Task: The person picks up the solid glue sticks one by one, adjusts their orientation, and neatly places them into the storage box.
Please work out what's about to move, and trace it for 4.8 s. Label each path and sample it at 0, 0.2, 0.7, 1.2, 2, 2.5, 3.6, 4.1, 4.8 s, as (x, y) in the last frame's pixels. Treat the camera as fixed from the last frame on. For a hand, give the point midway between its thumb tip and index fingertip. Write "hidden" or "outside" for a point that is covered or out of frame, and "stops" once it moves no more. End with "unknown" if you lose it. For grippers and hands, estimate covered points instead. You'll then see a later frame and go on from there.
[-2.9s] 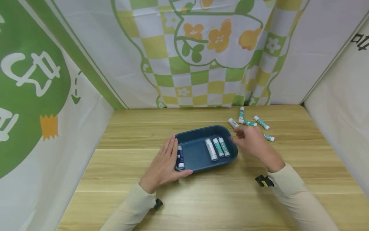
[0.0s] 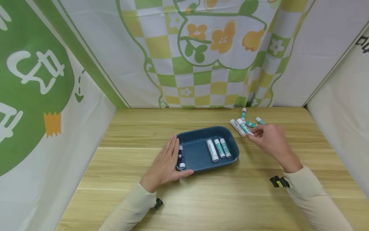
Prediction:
green and white glue stick: (245, 128) (240, 128) (226, 135) (220, 145) (213, 153) stops
right hand: (243, 135) (237, 136) (224, 141) (220, 148) (227, 138) (241, 130) (238, 137) (239, 134) (237, 137)

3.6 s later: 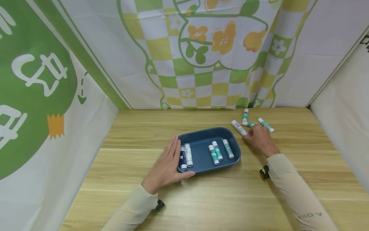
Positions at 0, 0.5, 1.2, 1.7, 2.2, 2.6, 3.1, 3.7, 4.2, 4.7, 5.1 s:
large white glue stick: (240, 128) (243, 128) (236, 132) (219, 144) (215, 146) (213, 131) (216, 131) (217, 131) (213, 140) (210, 147) (209, 150)
left hand: (182, 155) (182, 154) (187, 138) (198, 142) (199, 145) (199, 136) (204, 137) (195, 144) (186, 151) stops
right hand: (240, 138) (241, 135) (239, 138) (224, 148) (220, 147) (214, 138) (208, 133) (210, 135) (208, 145) (208, 153) (206, 155)

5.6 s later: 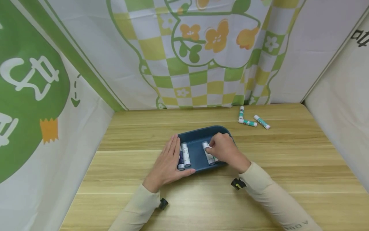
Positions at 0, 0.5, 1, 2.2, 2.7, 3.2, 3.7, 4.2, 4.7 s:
green and white glue stick: (248, 122) (248, 122) (248, 122) (248, 123) (248, 123) (249, 124) (249, 123) (244, 123) (235, 130)
right hand: (203, 150) (216, 134) (237, 126) (248, 126) (247, 126) (246, 127) (249, 128) (243, 130) (235, 138)

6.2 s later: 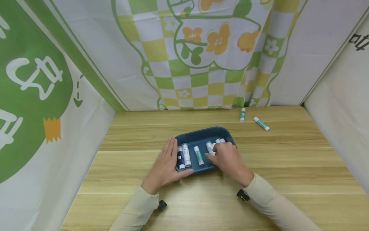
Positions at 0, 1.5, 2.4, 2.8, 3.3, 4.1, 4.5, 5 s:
green and white glue stick: (262, 124) (262, 124) (262, 124) (260, 124) (259, 120) (235, 132) (218, 142) (207, 150)
right hand: (204, 154) (262, 126) (258, 128) (257, 129) (255, 127) (233, 140) (218, 148) (205, 157)

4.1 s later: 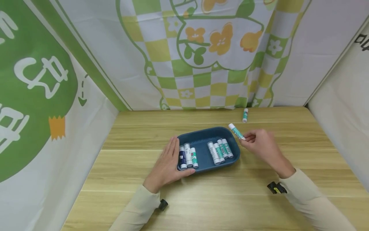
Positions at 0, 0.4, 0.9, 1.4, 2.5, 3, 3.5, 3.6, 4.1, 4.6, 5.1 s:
green and white glue stick: (237, 132) (220, 142) (209, 150) (208, 155) stops
right hand: (236, 140) (220, 148) (207, 156) (207, 149) (241, 123) (242, 122) (239, 123) (239, 122) (240, 122) (243, 123) (241, 126)

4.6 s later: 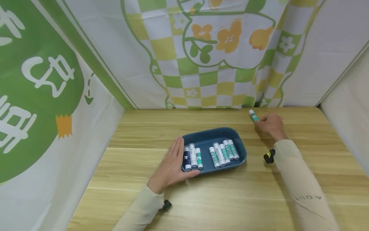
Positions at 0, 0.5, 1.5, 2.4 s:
green and white glue stick: (254, 116) (252, 120) (224, 146) (207, 157)
right hand: (250, 123) (248, 127) (223, 152) (206, 159)

